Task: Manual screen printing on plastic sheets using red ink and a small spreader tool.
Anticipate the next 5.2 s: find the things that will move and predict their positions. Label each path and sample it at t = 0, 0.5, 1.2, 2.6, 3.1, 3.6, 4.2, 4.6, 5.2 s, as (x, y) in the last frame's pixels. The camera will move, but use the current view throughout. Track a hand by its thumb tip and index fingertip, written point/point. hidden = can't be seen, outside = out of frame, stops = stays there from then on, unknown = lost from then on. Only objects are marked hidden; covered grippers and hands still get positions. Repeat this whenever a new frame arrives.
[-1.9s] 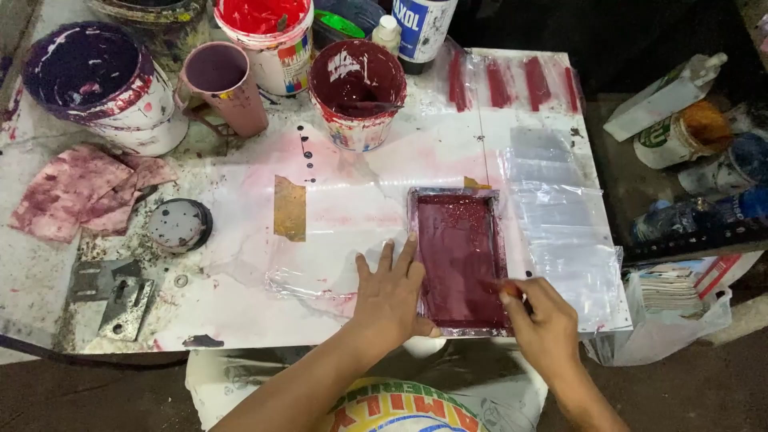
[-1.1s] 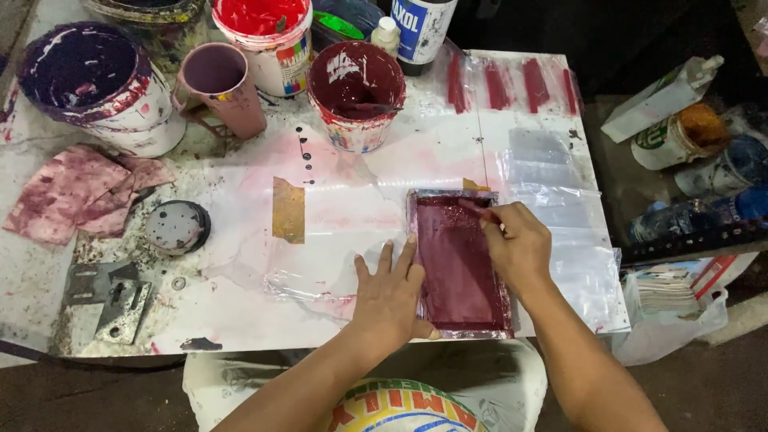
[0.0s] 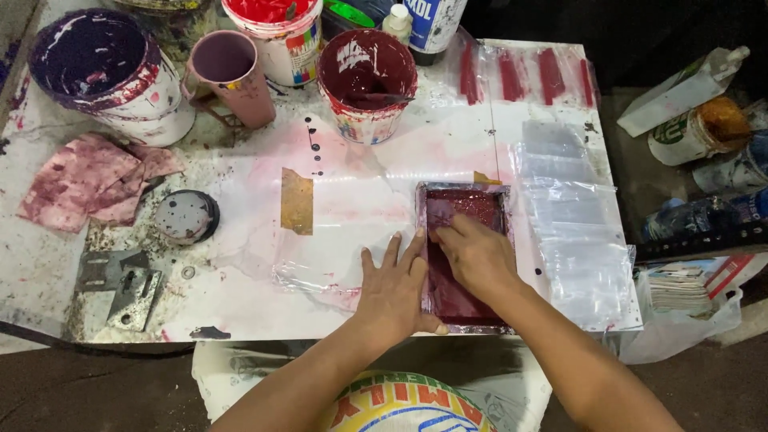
small orange squeegee: (442, 223) (444, 296) (445, 307) (469, 224) (438, 195) (457, 250) (497, 320) (510, 313) (471, 214)
right hand: (441, 240)/(440, 238) (446, 289)/(443, 291) (446, 307)/(443, 306) (476, 226)/(472, 221) (441, 194)/(442, 196) (464, 255)/(464, 253) (499, 321)/(491, 310) (516, 322)/(516, 309) (476, 220)/(475, 220)

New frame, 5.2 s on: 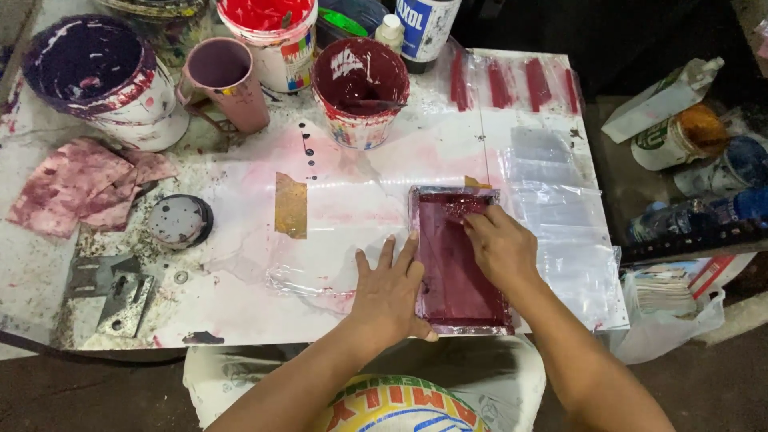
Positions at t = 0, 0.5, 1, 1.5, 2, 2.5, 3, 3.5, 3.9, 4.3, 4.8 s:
small orange squeegee: (463, 216) (472, 310) (483, 288) (462, 217) (469, 314) (466, 213) (467, 288) (465, 323) (470, 323) stops
left hand: (434, 336)/(416, 277) (435, 338)/(415, 281) (435, 338)/(417, 277) (435, 335)/(418, 276) (432, 337)/(416, 281) (435, 335)/(417, 279) (431, 334)/(416, 280) (436, 339)/(416, 274) (437, 341)/(417, 276) (437, 295)/(421, 269) (416, 260)/(406, 253)
right hand: (468, 222)/(467, 221) (477, 316)/(470, 309) (483, 289)/(477, 278) (467, 222)/(468, 221) (472, 317)/(469, 317) (471, 220)/(471, 215) (474, 298)/(472, 296) (480, 331)/(471, 321) (473, 353)/(483, 319) (522, 312)/(519, 296) (512, 295)/(514, 286)

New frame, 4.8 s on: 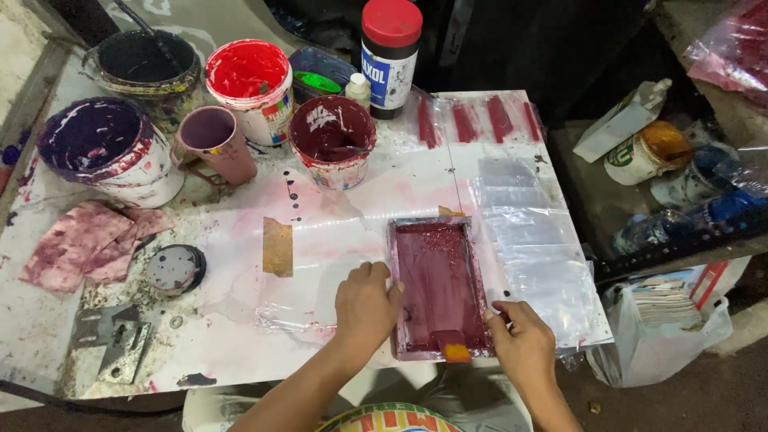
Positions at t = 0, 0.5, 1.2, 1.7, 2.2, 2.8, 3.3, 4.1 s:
left hand: (396, 286)/(386, 280) (345, 299)/(342, 287) (367, 297)/(360, 296) (361, 296)/(356, 291) stops
right hand: (490, 314)/(494, 306) (485, 312)/(496, 313) (478, 309)/(497, 315) (486, 315)/(492, 320) (479, 292)/(486, 301) (480, 291)/(490, 309) (483, 301)/(485, 304) (483, 294)/(489, 299)

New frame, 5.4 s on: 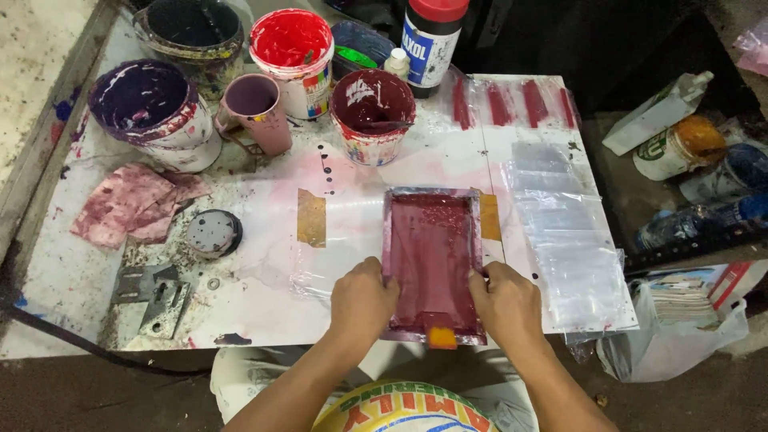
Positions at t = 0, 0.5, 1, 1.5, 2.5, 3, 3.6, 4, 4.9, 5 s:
small screen printing frame with dark red ink: (433, 264) (396, 261) (411, 261) (414, 261) (421, 261) stops
left hand: (390, 282)/(379, 281) (351, 282)/(341, 279) (370, 278)/(361, 277) (373, 276)/(365, 272) (377, 278)/(370, 280) stops
right hand: (479, 278)/(482, 282) (510, 287)/(507, 282) (503, 305)/(498, 296) (490, 323)/(485, 316) (479, 334)/(476, 323) stops

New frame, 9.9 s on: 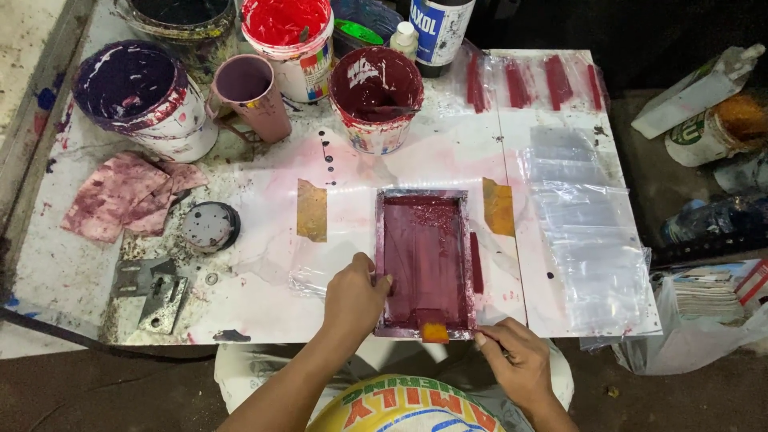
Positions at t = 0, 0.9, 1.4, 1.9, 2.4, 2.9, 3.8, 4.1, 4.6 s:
small orange squeegee: (433, 328) (433, 328) (433, 328) (433, 328) (433, 328) (427, 324) (436, 301) (437, 300) (424, 217)
left hand: (385, 280)/(372, 274) (381, 276)/(385, 261) (398, 275)/(390, 260) (387, 278)/(377, 263) (369, 283)/(375, 274) (392, 294)/(390, 268) (402, 335)/(385, 275) (402, 329)/(386, 275) (403, 328)/(387, 275)
right hand: (479, 336)/(476, 330) (529, 334)/(495, 310) unknown

